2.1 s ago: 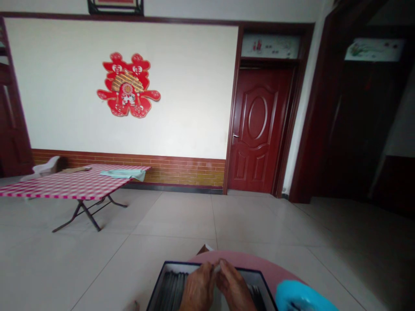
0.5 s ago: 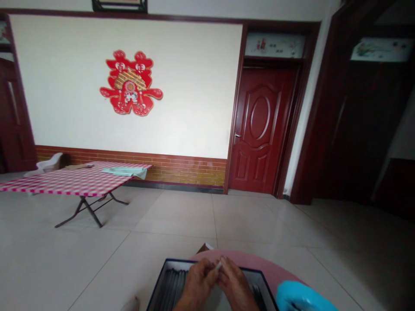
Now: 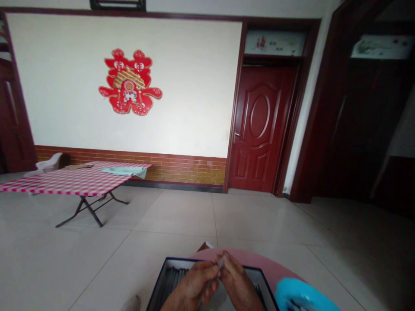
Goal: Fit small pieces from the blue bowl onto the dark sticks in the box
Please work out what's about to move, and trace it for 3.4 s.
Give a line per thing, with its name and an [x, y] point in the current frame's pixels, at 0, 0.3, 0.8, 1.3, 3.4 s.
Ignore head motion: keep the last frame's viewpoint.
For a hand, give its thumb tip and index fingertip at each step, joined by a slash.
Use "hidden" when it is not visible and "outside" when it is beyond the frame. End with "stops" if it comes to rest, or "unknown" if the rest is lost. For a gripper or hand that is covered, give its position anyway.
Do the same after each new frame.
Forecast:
left hand: [219, 265]/[219, 278] [217, 271]/[217, 273] [219, 264]/[220, 278] [211, 268]/[214, 264] unknown
right hand: [225, 256]/[216, 259] [223, 260]/[216, 257] [225, 256]/[218, 254] [224, 259]/[219, 257] [254, 252]/[247, 247]

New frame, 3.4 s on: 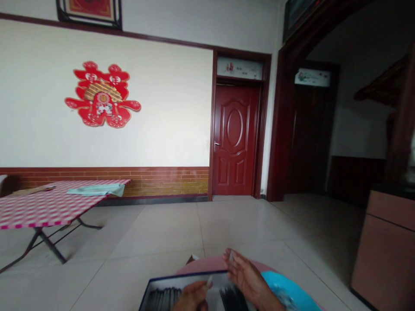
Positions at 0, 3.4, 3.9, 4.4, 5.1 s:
right hand: [234, 253]/[229, 250] [192, 306]/[192, 299] unknown

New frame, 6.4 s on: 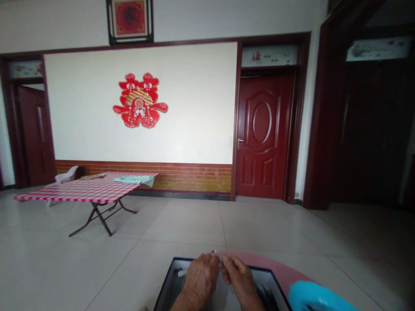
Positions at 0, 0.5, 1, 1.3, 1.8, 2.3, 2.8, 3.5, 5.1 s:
translucent pen barrel: [200, 268] [200, 266] [197, 269] [196, 269] [200, 263] [197, 265] [196, 266] [196, 267] [193, 274]
left hand: [216, 265]/[219, 266] [214, 265]/[219, 264] [215, 266]/[218, 266] [214, 266]/[218, 265] [214, 265]/[218, 267] [214, 268]/[217, 268] [214, 270]/[217, 271] [213, 271]/[216, 274] [215, 272]/[219, 264]
right hand: [224, 255]/[223, 268] [224, 255]/[222, 267] [221, 258]/[219, 264] [220, 261]/[218, 260] [221, 259]/[220, 268] [220, 260]/[220, 270] [220, 261]/[220, 269] [219, 261]/[220, 274] [217, 277]/[214, 278]

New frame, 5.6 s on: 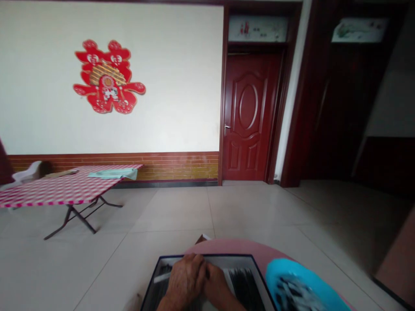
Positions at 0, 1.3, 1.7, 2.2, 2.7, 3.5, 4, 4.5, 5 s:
translucent pen barrel: [178, 273] [182, 279] [184, 277] [186, 276] [179, 273] [176, 274] [180, 275] [186, 269] [196, 247]
thin dark pen refill: hidden hidden hidden hidden [216, 259] [235, 264] hidden hidden hidden
left hand: [200, 266]/[203, 268] [201, 272]/[208, 257] [203, 274]/[209, 255] [204, 277]/[211, 259] [205, 268]/[209, 267] [197, 270]/[206, 257] [197, 271]/[210, 255] [203, 269]/[212, 251] [197, 251]/[201, 251]
right hand: [199, 271]/[195, 276] [265, 270]/[257, 263] [213, 271]/[209, 275] [210, 273]/[210, 276] [231, 251]/[229, 249] [245, 268]/[236, 264] [248, 287]/[240, 279] [204, 260]/[202, 262] [210, 259]/[211, 260]

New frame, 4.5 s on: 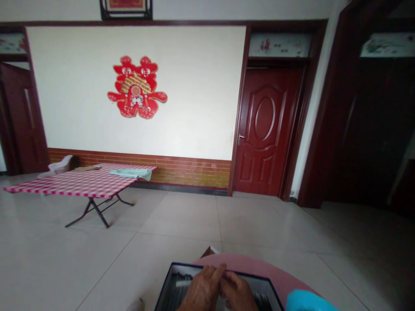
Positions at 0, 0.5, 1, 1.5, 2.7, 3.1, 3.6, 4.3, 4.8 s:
translucent pen barrel: [198, 281] [209, 259] [209, 255] [222, 275] [226, 280] [222, 279] [228, 277] [228, 280] [229, 276]
left hand: [215, 284]/[226, 266] [211, 263]/[215, 264] [212, 260]/[214, 253] [217, 279]/[223, 271] [228, 279]/[225, 294] [212, 286]/[220, 283] [228, 277]/[227, 291] [232, 281]/[231, 292] [228, 277]/[229, 273]
right hand: [218, 274]/[215, 277] [225, 274]/[224, 276] [215, 286]/[213, 288] [231, 271]/[225, 276] [233, 270]/[230, 280] [231, 273]/[225, 276] [234, 272]/[226, 272] [237, 271]/[230, 270] [238, 268]/[227, 267]

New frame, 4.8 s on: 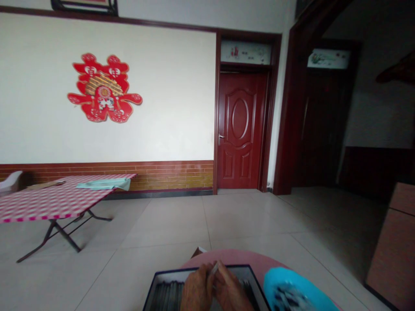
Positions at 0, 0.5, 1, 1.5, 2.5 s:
left hand: [212, 273]/[214, 270] [216, 271]/[220, 283] [212, 282]/[214, 275] [217, 271]/[219, 284] [214, 275]/[212, 270]

